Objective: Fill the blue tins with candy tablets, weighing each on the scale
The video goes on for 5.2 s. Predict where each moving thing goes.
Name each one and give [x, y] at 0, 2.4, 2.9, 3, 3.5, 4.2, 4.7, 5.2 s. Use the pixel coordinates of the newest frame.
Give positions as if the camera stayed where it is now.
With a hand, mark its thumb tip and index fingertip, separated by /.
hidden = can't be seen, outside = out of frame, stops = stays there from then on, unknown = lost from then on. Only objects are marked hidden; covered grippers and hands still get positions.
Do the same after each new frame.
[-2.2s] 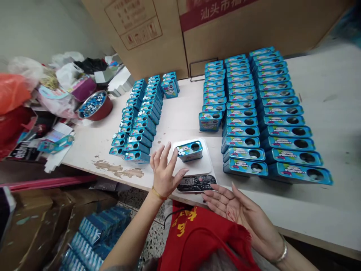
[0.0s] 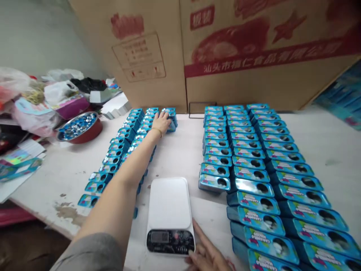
blue candy tin: [169, 123] [163, 207] stops
white digital scale: [170, 215] [170, 215] [170, 215] [170, 215] [170, 215] [170, 215] [170, 215] [159, 232]

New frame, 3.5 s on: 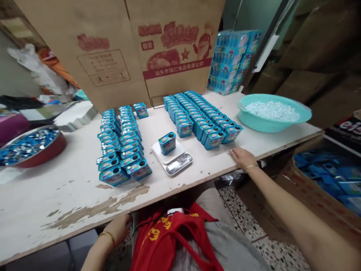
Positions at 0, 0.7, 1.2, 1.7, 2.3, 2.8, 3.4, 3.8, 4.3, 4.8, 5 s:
handful of white candy tablets: hidden hidden hidden hidden hidden hidden [177, 148] [184, 150] [189, 160] [187, 159] [186, 158]
left hand: [131, 225]/[129, 229] [159, 179]/[156, 181] [165, 173]/[159, 162] unknown
right hand: [228, 152]/[231, 156] [231, 151]/[234, 157] [204, 153]/[200, 153] [190, 156]/[189, 168] [194, 162]/[190, 164] [188, 147]/[184, 147] [179, 143]/[178, 139] [185, 146]/[183, 144] [191, 156]/[186, 153] [198, 173]/[194, 173] [196, 173]/[193, 173]

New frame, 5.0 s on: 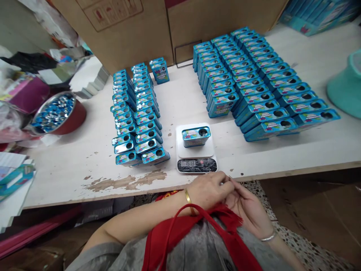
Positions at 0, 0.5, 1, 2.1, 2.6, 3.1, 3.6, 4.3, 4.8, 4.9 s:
blue candy tin: [196, 136] [196, 136] [196, 136] [207, 125] [222, 110] stops
blue candy tin: [160, 73] [160, 73] [160, 73] [160, 73] [160, 73] [157, 63] [196, 130] [195, 132] stops
handful of white candy tablets: [220, 159] [218, 157] [235, 159] [230, 161] [228, 158] [228, 158] [229, 157] hidden hidden hidden
left hand: [229, 191]/[228, 187] [213, 153]/[216, 152] [194, 122]/[199, 121] [209, 129]/[211, 118] [217, 94]/[216, 81] [169, 57]/[165, 59] [203, 127]/[196, 126] [228, 189]/[226, 186] [223, 180]/[224, 177] [220, 172]/[221, 171]
right hand: [229, 178]/[225, 178] [221, 151]/[216, 145] [238, 154]/[234, 146] [231, 153]/[227, 150] [228, 150]/[222, 148] [223, 144]/[215, 145] [229, 146]/[220, 145] [232, 174]/[226, 172] [224, 169]/[221, 164] [222, 163]/[220, 159]

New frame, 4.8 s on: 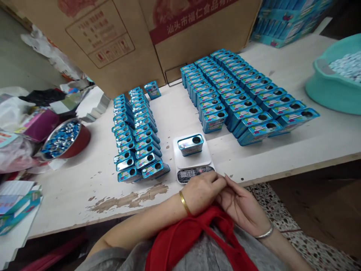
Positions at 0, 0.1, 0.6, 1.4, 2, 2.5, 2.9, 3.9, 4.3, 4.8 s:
blue candy tin: [215, 121] [215, 121] [215, 121] [212, 130] [217, 126] stops
blue candy tin: [152, 90] [152, 90] [152, 90] [152, 90] [154, 87] [153, 88] [191, 139] [194, 145] [196, 144] [194, 141]
handful of white candy tablets: hidden hidden [224, 164] [234, 163] [230, 162] [227, 160] [231, 165] [213, 164] [205, 163] [207, 161]
left hand: [221, 188]/[223, 185] [217, 181]/[218, 179] [191, 146]/[191, 131] [218, 132]/[218, 119] [163, 83]/[158, 74] [156, 89]/[152, 84] [191, 143]/[189, 135] [174, 155]/[175, 147] [192, 152]/[190, 141] [188, 155]/[195, 155]
right hand: [221, 177]/[217, 173] [218, 171]/[215, 167] [228, 159]/[222, 154] [236, 157]/[230, 154] unknown

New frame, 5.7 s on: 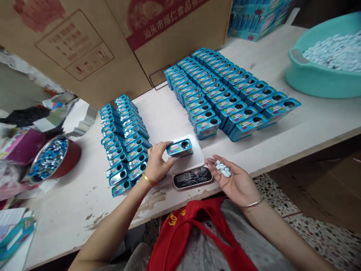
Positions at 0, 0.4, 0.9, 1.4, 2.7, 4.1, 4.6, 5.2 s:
blue candy tin: [180, 148] [180, 150] [180, 150] [180, 150] [183, 146] [181, 149] [183, 147] [214, 136]
handful of white candy tablets: [223, 169] [236, 174] [222, 177] [208, 181] [211, 162] [237, 177] [235, 180] [235, 176]
left hand: [178, 157]/[174, 145] [157, 152]/[156, 146] [176, 165]/[178, 155] [204, 181]/[207, 177] [185, 144]/[189, 142] [169, 145]/[171, 141] [189, 153]/[186, 141] [210, 147]/[207, 132]
right hand: [220, 161]/[217, 156] [235, 167]/[230, 161] [220, 169]/[213, 162] [206, 168]/[199, 162] [212, 149]/[202, 142] [233, 164]/[228, 159] [231, 167]/[228, 166] [227, 164]/[221, 162]

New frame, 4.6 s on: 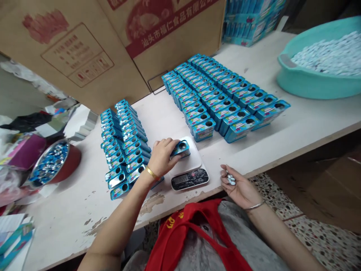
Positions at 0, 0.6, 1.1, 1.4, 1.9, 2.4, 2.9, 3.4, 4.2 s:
blue candy tin: [179, 149] [209, 137] stops
blue candy tin: [151, 180] [151, 180] [146, 184] [151, 169] [173, 151] stops
handful of white candy tablets: [231, 180] [230, 176] [214, 173] [212, 172] [205, 169] [220, 179] [196, 178] hidden hidden
left hand: [185, 155]/[182, 143] [205, 148]/[201, 133] [152, 186]/[151, 185] [154, 173]/[155, 171] [177, 157]/[176, 148] [152, 182]/[154, 181] [162, 172]/[160, 160] [169, 163]/[167, 151] [160, 160]/[160, 150]
right hand: [226, 167]/[224, 167] [222, 165]/[217, 163] [203, 163]/[201, 164] [201, 162]/[199, 164] [195, 158]/[194, 157] [217, 176]/[212, 170] [192, 171]/[190, 167] [169, 151]/[167, 146] [176, 149]/[172, 142]

